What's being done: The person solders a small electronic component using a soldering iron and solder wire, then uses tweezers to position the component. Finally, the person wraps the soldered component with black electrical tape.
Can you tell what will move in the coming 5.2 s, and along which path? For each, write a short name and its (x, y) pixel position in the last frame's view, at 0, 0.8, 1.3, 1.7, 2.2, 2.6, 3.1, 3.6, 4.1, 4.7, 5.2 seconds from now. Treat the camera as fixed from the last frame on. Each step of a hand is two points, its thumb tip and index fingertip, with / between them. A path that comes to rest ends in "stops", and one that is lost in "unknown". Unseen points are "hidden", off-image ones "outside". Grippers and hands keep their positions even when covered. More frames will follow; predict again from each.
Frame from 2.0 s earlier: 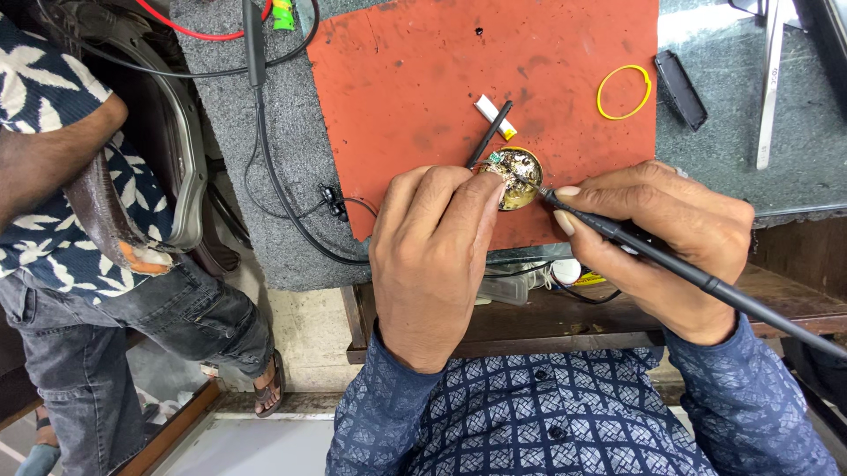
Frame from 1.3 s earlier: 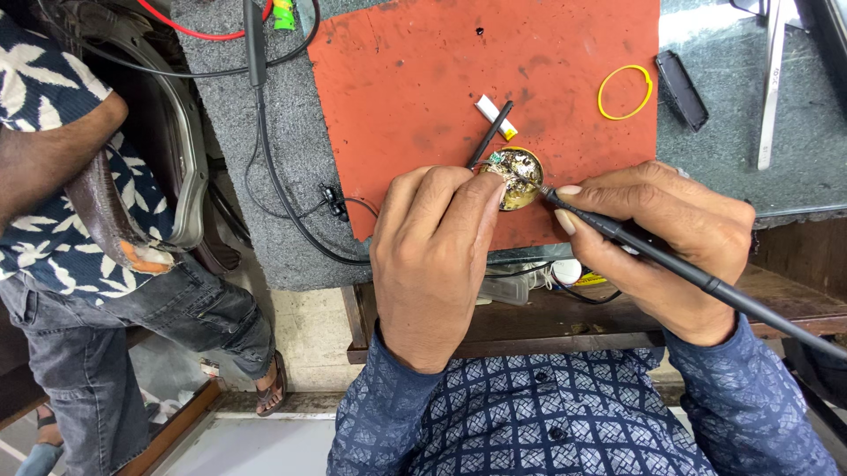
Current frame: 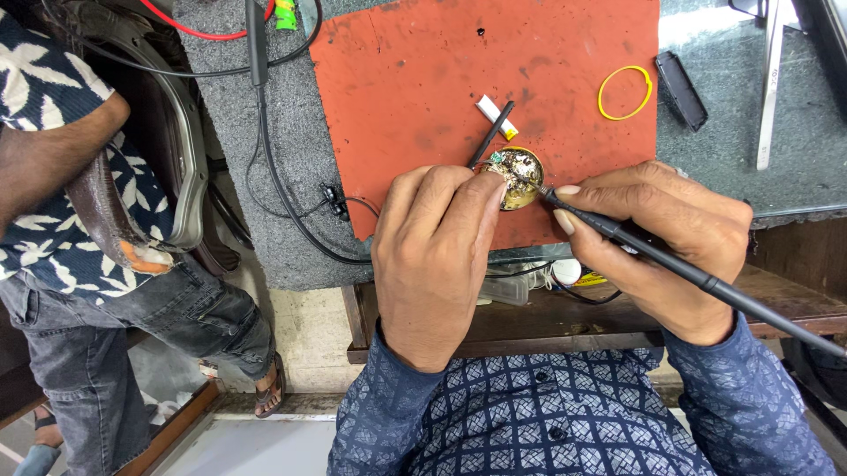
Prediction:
right hand: (565, 216)/(570, 187) (568, 215)/(574, 187) (565, 215)/(573, 188) (581, 206)/(605, 189) (567, 211)/(583, 191) (563, 214)/(574, 191) (563, 216)/(574, 193) (565, 212)/(578, 191) (559, 215)/(572, 194) stops

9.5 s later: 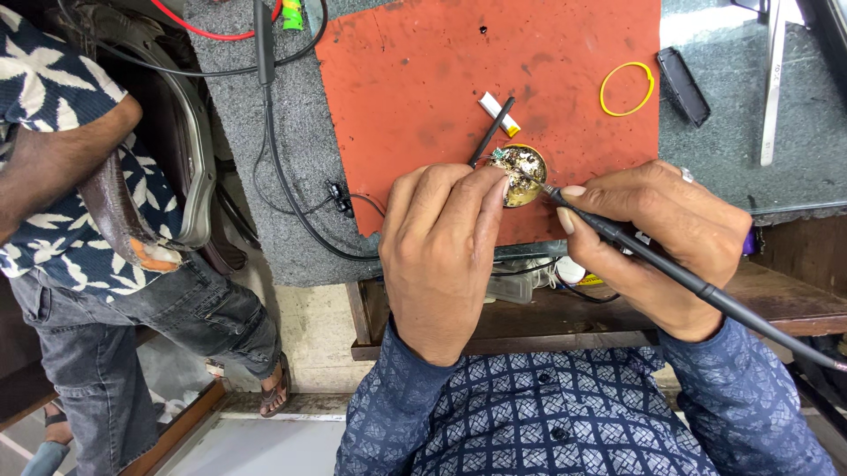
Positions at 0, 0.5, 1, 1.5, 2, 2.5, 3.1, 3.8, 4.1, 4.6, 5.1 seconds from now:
black soldering iron: (686, 278) (682, 280) (682, 280) (682, 281) (684, 280) (664, 226) (615, 218) (671, 220) (660, 219) (685, 200) (663, 205)
round tin of flux and solder: (516, 176) (516, 176) (516, 176) (516, 176) (516, 176) (516, 176) (542, 175) (566, 152) stops
small white battery with yellow end: (499, 114) (499, 114) (499, 114) (499, 114) (499, 114) (496, 118) (491, 128) stops
tiny green circuit board: (498, 153) (500, 155) (498, 157) (499, 156) (496, 156) (497, 159) (487, 167) stops
black neckband earphone cable: (492, 130) (494, 131) (492, 133) (492, 134) (491, 133) (497, 145) (483, 151) (475, 154) (470, 152) (476, 154) (477, 154)
left hand: (501, 191)/(494, 172) (502, 192)/(495, 173) (500, 192)/(492, 176) (500, 192)/(496, 174) (498, 193)/(491, 174) (488, 204)/(484, 178) (479, 205)/(476, 186) (480, 207)/(475, 187) (477, 200)/(468, 180) stops
right hand: (562, 205)/(579, 193) (563, 211)/(578, 196) (562, 212)/(577, 196) (561, 213)/(577, 197) (563, 209)/(583, 198) (586, 183)/(603, 166) (533, 203)/(587, 149) (636, 172)/(642, 138) (611, 173)/(621, 126) (654, 183)/(658, 155) (609, 185)/(612, 163)

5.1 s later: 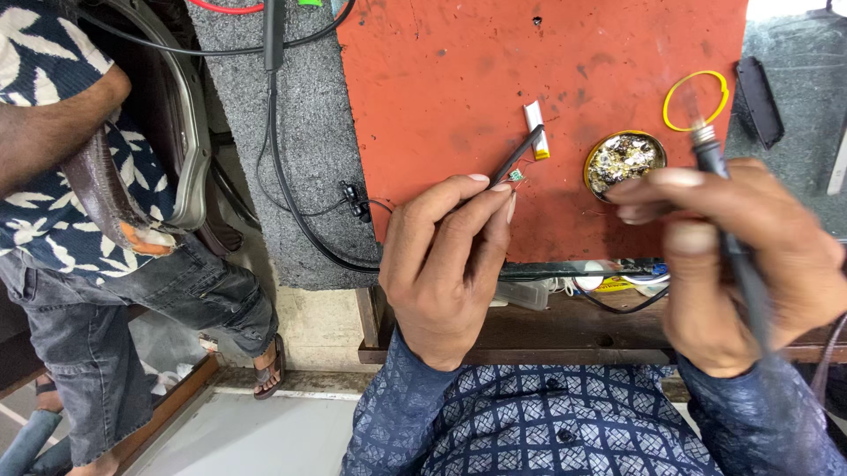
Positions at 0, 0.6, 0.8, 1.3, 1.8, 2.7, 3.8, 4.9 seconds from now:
black soldering iron: (735, 238) (625, 232) (635, 236) (665, 234) (691, 272) (693, 217) (642, 196) (697, 302)
small white battery with yellow end: (536, 130) (535, 132) (537, 134) (535, 132) (534, 136) (531, 134) (565, 177) (566, 189)
tiny green circuit board: (516, 175) (512, 176) (514, 177) (512, 176) (509, 179) (505, 176) (493, 181) (522, 184)
left hand: (507, 204)/(501, 187) (507, 212)/(499, 198) (507, 212)/(501, 198) (507, 211)/(498, 196) (497, 204)/(488, 189) (492, 201)/(483, 183) (493, 197)/(486, 182) (504, 211)/(514, 182)
right hand: (670, 209)/(675, 183) (552, 193)/(591, 194) (563, 203)/(615, 204) (597, 189)/(622, 189) (644, 231)/(638, 153) (614, 189)/(638, 179) (568, 192)/(586, 157) (663, 250)/(653, 186)

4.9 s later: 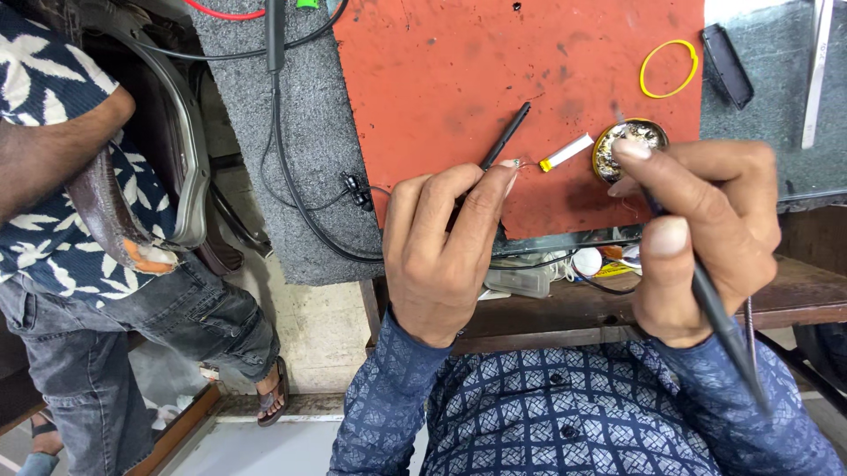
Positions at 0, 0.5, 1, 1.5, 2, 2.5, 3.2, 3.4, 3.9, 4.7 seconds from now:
black soldering iron: (686, 258) (693, 244) (700, 189) (677, 178) (659, 143) (654, 137) (649, 137) (651, 137) (666, 141) (654, 142)
left hand: (498, 193)/(506, 161) (493, 197)/(503, 165) (482, 201)/(504, 163) (484, 203)/(502, 162) (491, 203)/(499, 162) stops
right hand: (650, 212)/(636, 155) (602, 189)/(609, 164) (633, 171)/(639, 163) (594, 172)/(606, 154) (579, 156)/(593, 147) (572, 155)/(586, 145) (569, 155)/(581, 146) (572, 157)/(585, 147) (597, 149)/(606, 143) (572, 157)/(590, 146)

